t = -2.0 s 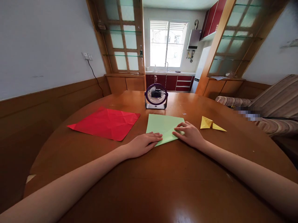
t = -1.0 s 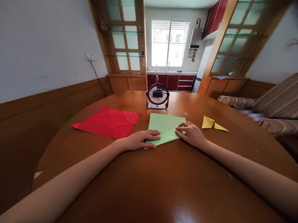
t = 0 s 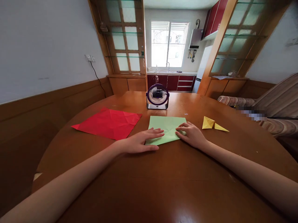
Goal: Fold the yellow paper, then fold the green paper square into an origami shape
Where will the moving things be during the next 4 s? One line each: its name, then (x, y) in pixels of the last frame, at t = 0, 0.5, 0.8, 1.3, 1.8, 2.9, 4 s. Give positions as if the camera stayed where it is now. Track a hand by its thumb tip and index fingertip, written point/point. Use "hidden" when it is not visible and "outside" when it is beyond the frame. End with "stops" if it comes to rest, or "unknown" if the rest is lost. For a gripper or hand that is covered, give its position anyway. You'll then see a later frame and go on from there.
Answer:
left hand: (159, 150)/(166, 136) (169, 164)/(171, 142) (169, 164)/(172, 141) unknown
right hand: (176, 132)/(175, 132) (178, 129)/(177, 125) (179, 129)/(177, 127) (178, 129)/(176, 129) stops

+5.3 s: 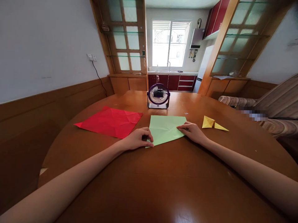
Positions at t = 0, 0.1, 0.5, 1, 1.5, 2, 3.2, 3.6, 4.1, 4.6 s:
left hand: (156, 146)/(153, 143) (156, 146)/(153, 143) (155, 147)/(153, 143) (152, 148)/(153, 143) (150, 149)/(155, 149) (164, 156)/(164, 143) (179, 160)/(176, 140) (183, 154)/(178, 139) (165, 147)/(158, 151) (154, 147)/(135, 149)

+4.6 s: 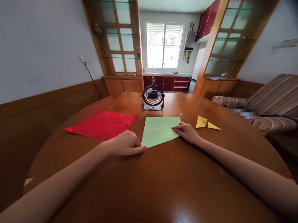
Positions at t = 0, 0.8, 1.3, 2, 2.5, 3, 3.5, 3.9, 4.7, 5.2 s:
green paper sheet: (161, 129) (160, 131) (159, 135) (160, 144) (166, 153) (167, 150) (165, 148) (162, 148) (160, 149) (159, 149)
left hand: (147, 149)/(128, 152) (148, 145)/(153, 137) (154, 154)/(155, 141) (149, 144)/(151, 137) (154, 145)/(155, 144) (155, 145)/(154, 141) (157, 142)/(160, 135) (155, 139)/(156, 131) (155, 141)/(158, 134) (154, 139)/(160, 126)
right hand: (174, 129)/(171, 129) (183, 118)/(173, 126) (172, 141)/(170, 137) (172, 141)/(165, 131) (173, 140)/(165, 131) (174, 133)/(173, 128) (174, 131)/(177, 132) (174, 132)/(172, 131) (176, 138)/(166, 134) (173, 147)/(161, 142)

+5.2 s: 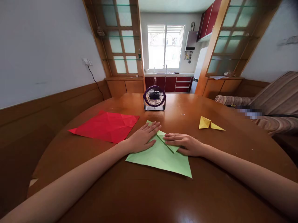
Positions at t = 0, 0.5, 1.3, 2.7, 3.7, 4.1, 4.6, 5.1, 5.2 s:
right hand: (176, 148)/(164, 144) (175, 154)/(163, 147) (176, 158)/(163, 148) (178, 154)/(163, 150) (179, 155)/(163, 150) (179, 155)/(163, 150) (179, 155)/(163, 149) stops

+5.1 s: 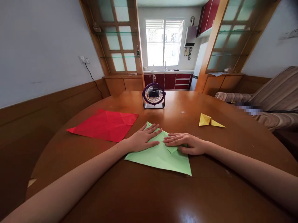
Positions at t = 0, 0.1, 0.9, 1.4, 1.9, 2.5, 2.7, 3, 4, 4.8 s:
right hand: (178, 151)/(164, 146) (178, 151)/(164, 146) (179, 152)/(164, 148) (180, 154)/(164, 150) (180, 155)/(164, 152) (180, 157)/(164, 153) stops

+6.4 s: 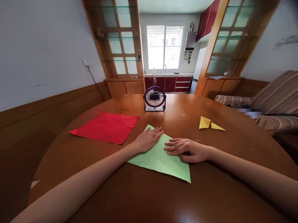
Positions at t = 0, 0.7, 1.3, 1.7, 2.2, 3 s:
left hand: (161, 134)/(164, 132) (150, 129)/(150, 124) (169, 140)/(172, 136) (167, 136)/(171, 136) (158, 129)/(163, 132) (155, 126)/(159, 129)

